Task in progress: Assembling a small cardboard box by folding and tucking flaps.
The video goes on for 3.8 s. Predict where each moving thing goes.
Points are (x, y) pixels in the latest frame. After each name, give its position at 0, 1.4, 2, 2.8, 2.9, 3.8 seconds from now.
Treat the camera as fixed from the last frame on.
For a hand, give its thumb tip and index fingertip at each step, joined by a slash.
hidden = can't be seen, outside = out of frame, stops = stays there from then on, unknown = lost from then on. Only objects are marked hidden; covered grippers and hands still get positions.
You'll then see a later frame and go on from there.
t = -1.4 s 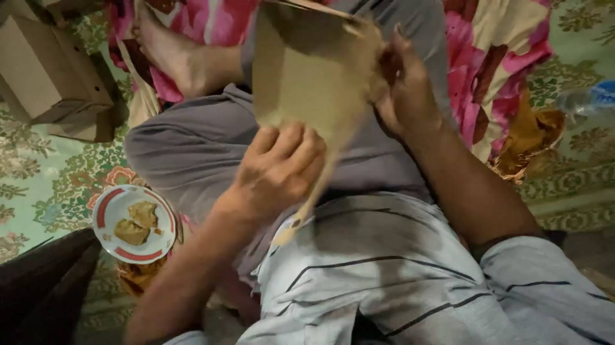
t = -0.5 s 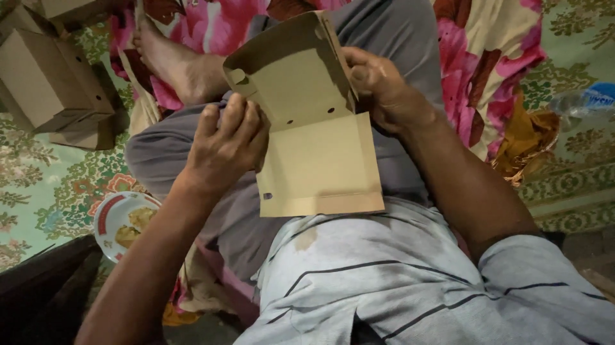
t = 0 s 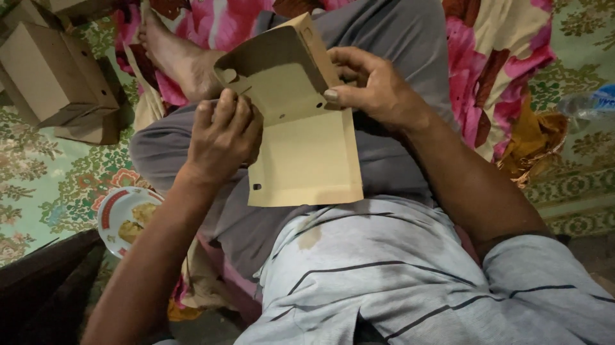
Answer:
partly folded brown cardboard box with lid: (293, 113) (278, 120) (279, 120) (271, 101) (267, 97) (239, 98)
left hand: (245, 104)/(248, 107) (317, 151)/(314, 133) (317, 131)/(322, 134) (302, 116)/(307, 125) (301, 111)/(305, 118) (274, 101)/(286, 105)
right hand: (329, 97)/(320, 59) (322, 110)/(327, 106) (323, 112)/(324, 103) (322, 147)/(313, 127) (323, 140)/(314, 121) (299, 138)/(283, 125)

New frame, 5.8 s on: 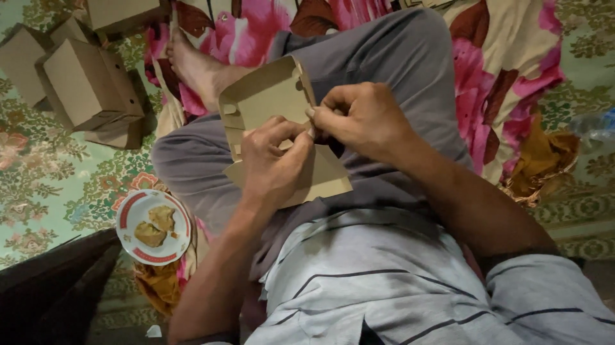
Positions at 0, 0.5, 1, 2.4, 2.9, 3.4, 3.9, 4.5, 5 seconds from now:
partly folded brown cardboard box with lid: (277, 113) (282, 110) (286, 112) (278, 116) (272, 120) (267, 119) (268, 120) (267, 120) (255, 125)
left hand: (304, 132)/(311, 142) (313, 120)/(321, 129) (319, 122)/(327, 127) (311, 124)/(318, 133) (307, 129)/(314, 133) (301, 134)/(309, 138) (301, 133)/(309, 136) (298, 132)/(306, 133) (287, 138)/(296, 144)
right hand: (311, 112)/(318, 119) (331, 107)/(328, 112) (329, 109)/(330, 117) (333, 111)/(331, 114) (326, 115)/(323, 115) (331, 116)/(328, 115) (323, 120)/(320, 119) (323, 114)/(317, 113) (310, 126)/(302, 124)

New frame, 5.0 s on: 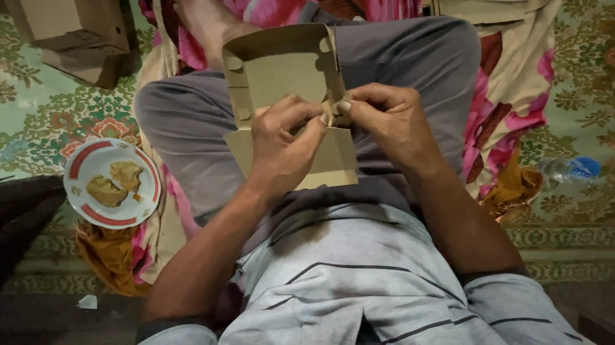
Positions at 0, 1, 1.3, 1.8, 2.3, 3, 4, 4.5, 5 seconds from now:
partly folded brown cardboard box with lid: (286, 91) (284, 96) (285, 96) (285, 93) (284, 93) (285, 92) (275, 98) stops
left hand: (319, 114)/(329, 122) (320, 111)/(326, 119) (319, 111)/(327, 124) (313, 119)/(326, 125) (324, 123)/(332, 121) (319, 117)/(328, 128) (303, 128)/(307, 138) (300, 129)/(311, 136) (310, 119)/(318, 130)
right hand: (342, 108)/(334, 103) (336, 112)/(332, 108) (336, 117)/(334, 118) (338, 115)/(335, 110) (338, 114)/(334, 108) (344, 115)/(344, 115) (325, 125)/(331, 127) (327, 120)/(324, 120) (329, 122)/(329, 125)

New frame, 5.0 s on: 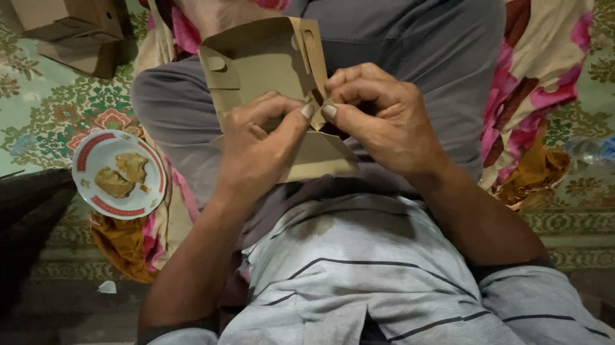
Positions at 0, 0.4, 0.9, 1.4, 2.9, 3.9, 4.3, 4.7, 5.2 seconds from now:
partly folded brown cardboard box with lid: (272, 86) (268, 78) (268, 82) (272, 80) (247, 83) (254, 87) (267, 83) (264, 89) (263, 91)
left hand: (308, 107)/(317, 119) (307, 102)/(317, 118) (287, 123)/(308, 109) (303, 115)/(315, 108) (292, 134)/(297, 124) (294, 128)/(299, 130) (304, 123)/(310, 123) (302, 131)/(311, 128) (303, 137)/(313, 138)
right hand: (329, 110)/(329, 114) (333, 101)/(333, 109) (325, 101)/(325, 108) (325, 98)/(327, 105) (296, 105)/(297, 106) (305, 104)/(302, 107) (316, 102)/(317, 103) (311, 113)/(312, 110) (317, 117)/(319, 115)

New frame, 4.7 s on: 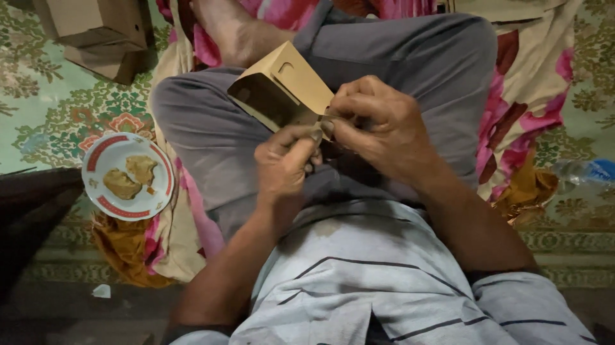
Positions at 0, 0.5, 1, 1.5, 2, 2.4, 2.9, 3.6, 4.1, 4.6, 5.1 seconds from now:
left hand: (315, 138)/(324, 136) (315, 144)/(325, 145) (324, 140)/(333, 139) (327, 138)/(329, 136) (326, 138)/(331, 138) (326, 139)/(330, 142) (325, 140)/(330, 142) (319, 143)/(327, 141) stops
right hand: (326, 120)/(329, 117) (332, 125)/(334, 122) (339, 117)/(338, 111) (339, 119)/(338, 114) (339, 119)/(340, 115) (341, 119)/(338, 118) (331, 124)/(333, 122) (339, 128)/(338, 123) (328, 123)/(333, 127) stops

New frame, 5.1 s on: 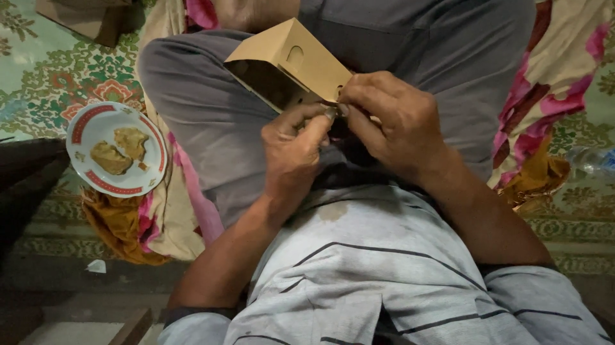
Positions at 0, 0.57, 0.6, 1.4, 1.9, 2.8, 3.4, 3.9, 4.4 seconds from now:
left hand: (325, 120)/(337, 123) (324, 111)/(327, 117) (324, 109)/(327, 115) (331, 107)/(333, 102) (329, 108)/(333, 103) (331, 111)/(338, 116) (332, 110)/(336, 117) (339, 102)/(345, 101) (330, 98)/(333, 113)
right hand: (342, 102)/(343, 101) (348, 99)/(347, 100) (348, 98)/(347, 100) (347, 98)/(345, 98) (349, 102)/(351, 100) (348, 97)/(348, 95) (345, 92)/(340, 74) (349, 94)/(346, 71) (357, 91)/(371, 49)

